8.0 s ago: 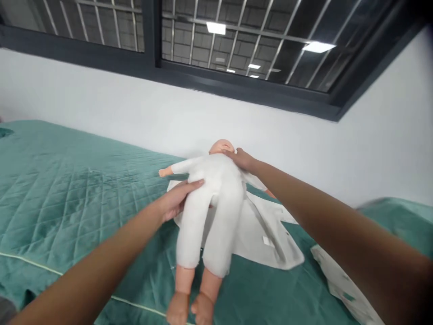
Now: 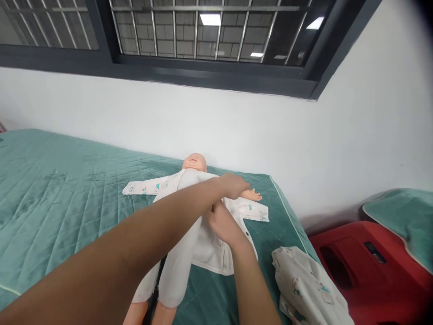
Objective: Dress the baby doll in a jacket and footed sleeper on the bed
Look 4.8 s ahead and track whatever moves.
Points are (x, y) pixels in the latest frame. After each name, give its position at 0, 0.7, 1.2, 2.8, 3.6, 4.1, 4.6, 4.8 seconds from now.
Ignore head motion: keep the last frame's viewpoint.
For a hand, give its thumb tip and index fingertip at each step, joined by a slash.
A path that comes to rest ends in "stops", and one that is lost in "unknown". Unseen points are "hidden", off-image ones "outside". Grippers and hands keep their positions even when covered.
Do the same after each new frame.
baby doll: (189, 212) (189, 197) (187, 198) (184, 210) (184, 214) stops
white patterned baby jacket: (211, 233) (220, 225) (214, 219) (192, 196) (182, 203) (178, 199) (181, 201) (179, 203)
left hand: (237, 195)/(243, 194) (232, 195)/(235, 194) (230, 203)/(230, 201) (208, 168)/(207, 170) (178, 173)/(182, 172) (147, 236)/(155, 230) (149, 241)/(154, 231) (143, 237)/(148, 234)
right hand: (200, 202)/(205, 180) (238, 199)/(240, 202) (261, 185)/(268, 195) (198, 202)/(193, 180) (204, 198)/(201, 185) (191, 226)/(198, 200) (211, 242)/(204, 233) (214, 247)/(207, 238)

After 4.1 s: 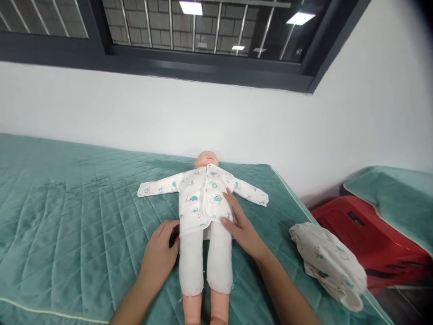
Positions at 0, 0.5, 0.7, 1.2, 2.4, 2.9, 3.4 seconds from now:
baby doll: (206, 209) (206, 209) (206, 209) (206, 209) (213, 202) stops
white patterned baby jacket: (205, 195) (206, 197) (205, 199) (207, 203) (213, 191) stops
left hand: (179, 235)/(184, 228) (181, 239)/(182, 229) (176, 236)/(178, 232) (173, 235)/(174, 232) (196, 178)/(203, 180) (195, 181)/(201, 179) (190, 177)/(198, 176)
right hand: (223, 219)/(224, 195) (241, 231)/(233, 224) (244, 235)/(237, 228) (247, 244)/(238, 224) (245, 185)/(231, 184) (239, 183)/(228, 181) (240, 184)/(229, 183)

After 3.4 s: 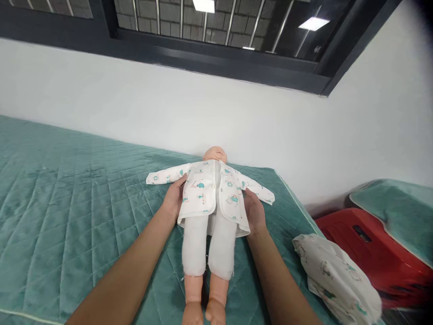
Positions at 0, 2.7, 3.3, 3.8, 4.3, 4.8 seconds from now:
white patterned baby jacket: (214, 190) (212, 191) (211, 191) (211, 192) (211, 191) (204, 192)
left hand: (190, 175)/(199, 174) (183, 206)/(188, 196) (191, 215)/(195, 203) (188, 221)/(197, 206) (179, 214)/(188, 201) (177, 213)/(181, 202)
right hand: (244, 187)/(232, 184) (248, 274)/(257, 238) (241, 232)/(245, 216) (233, 229)/(230, 214) (241, 218)/(240, 224) unknown

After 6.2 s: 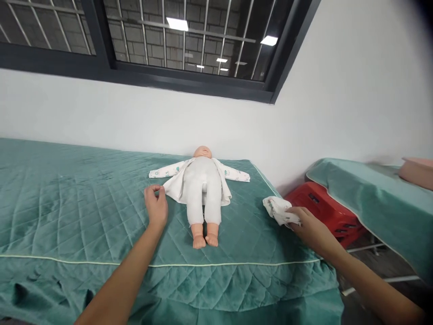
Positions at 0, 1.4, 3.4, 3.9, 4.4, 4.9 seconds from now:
white patterned baby pants: (281, 211) (276, 223) hidden (267, 219) (252, 317) (264, 294)
left hand: (161, 188)/(162, 188) (174, 187)/(172, 184) (237, 253)/(236, 232) (255, 179)/(242, 189) (278, 177)/(248, 177) (257, 215)/(240, 217)
right hand: (289, 221)/(285, 213) (234, 201)/(237, 191) unknown

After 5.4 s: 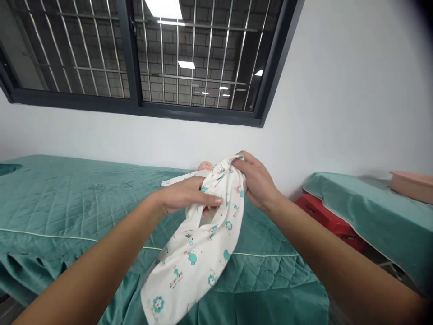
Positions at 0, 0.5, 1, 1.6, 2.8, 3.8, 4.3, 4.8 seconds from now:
baby doll: (205, 168) (205, 168) (205, 168) (205, 168) (205, 168) (206, 178) (207, 180) (207, 184)
white patterned baby pants: (202, 239) (206, 229) (203, 228) (206, 242) (209, 243) (211, 214) (207, 209) (205, 208)
left hand: (224, 198)/(217, 199) (216, 188)/(221, 190) (211, 197)/(216, 196) (209, 207)/(215, 207) (217, 225)/(216, 225) (219, 208)/(225, 197) (212, 192)/(213, 188) (204, 194)/(204, 188)
right hand: (231, 160)/(237, 168) (219, 189)/(212, 193) (211, 208)/(203, 207) (211, 221)/(203, 222) (219, 226)/(214, 218) unknown

